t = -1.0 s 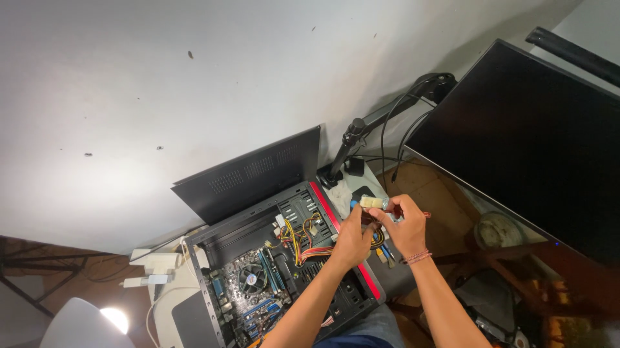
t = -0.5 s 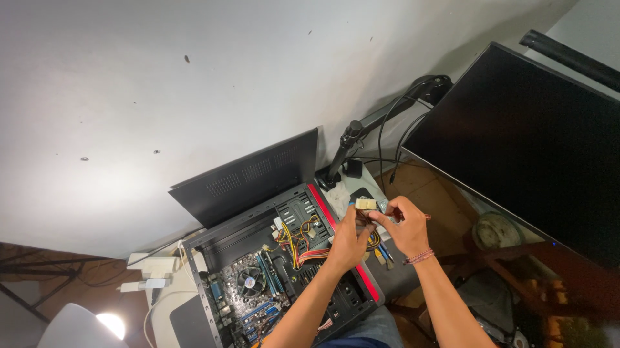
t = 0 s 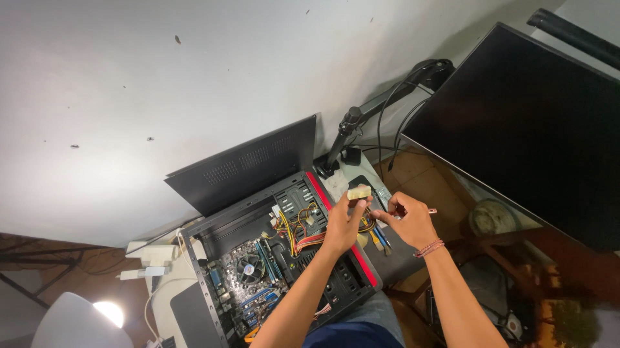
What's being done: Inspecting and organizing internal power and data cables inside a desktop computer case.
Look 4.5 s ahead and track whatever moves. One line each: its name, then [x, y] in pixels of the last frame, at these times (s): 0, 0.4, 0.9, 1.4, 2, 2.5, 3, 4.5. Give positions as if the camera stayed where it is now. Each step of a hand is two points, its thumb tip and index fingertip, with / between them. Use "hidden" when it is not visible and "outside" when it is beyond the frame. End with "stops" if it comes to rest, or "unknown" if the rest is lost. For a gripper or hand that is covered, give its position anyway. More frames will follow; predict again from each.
multicolored power cable bundle with white connector: [360, 197] [359, 198] [355, 197] [356, 197] [345, 188] [346, 184] [346, 177] [354, 184]
red and white toothbrush: [405, 214] [410, 215] [395, 221] [397, 220] [385, 209] [391, 211] [382, 190] [395, 194]
left hand: [362, 204]/[363, 187] [363, 199]/[365, 193] [358, 196]/[360, 188] [359, 196]/[361, 190] [349, 192]/[356, 190] [352, 189]/[336, 185] [347, 191]/[343, 173] [348, 203]/[354, 180]
right hand: [374, 215]/[393, 214] [373, 214]/[396, 213] [363, 224]/[384, 221] [365, 222]/[387, 218] [371, 212]/[368, 215] [359, 206]/[360, 206] [382, 191]/[367, 200] [371, 178]/[369, 186]

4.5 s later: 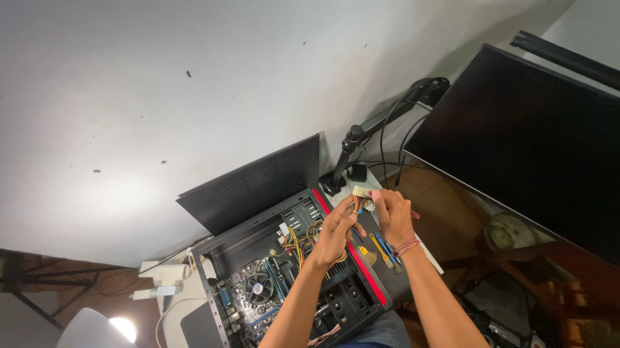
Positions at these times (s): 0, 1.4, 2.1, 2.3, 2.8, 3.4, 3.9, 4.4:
multicolored power cable bundle with white connector: [359, 198] [347, 194] [311, 203] [306, 211] [299, 215] [290, 234] [295, 234] [301, 233]
small brush with long yellow handle: [381, 250] [381, 250] [381, 250] [381, 250] [366, 237] [244, 269] [242, 257] [251, 231]
left hand: [354, 217]/[359, 194] [346, 211]/[347, 191] [318, 214]/[301, 192] [307, 232]/[295, 214] [268, 270]/[265, 259] [299, 290]/[285, 263] [295, 284]/[288, 267] [298, 280]/[292, 263]
right hand: [375, 192]/[373, 200] [370, 203]/[374, 214] [393, 237]/[391, 234] [398, 235]/[396, 232] [384, 246]/[391, 241] [311, 254]/[312, 250] [319, 227]/[316, 222] [323, 207]/[323, 204]

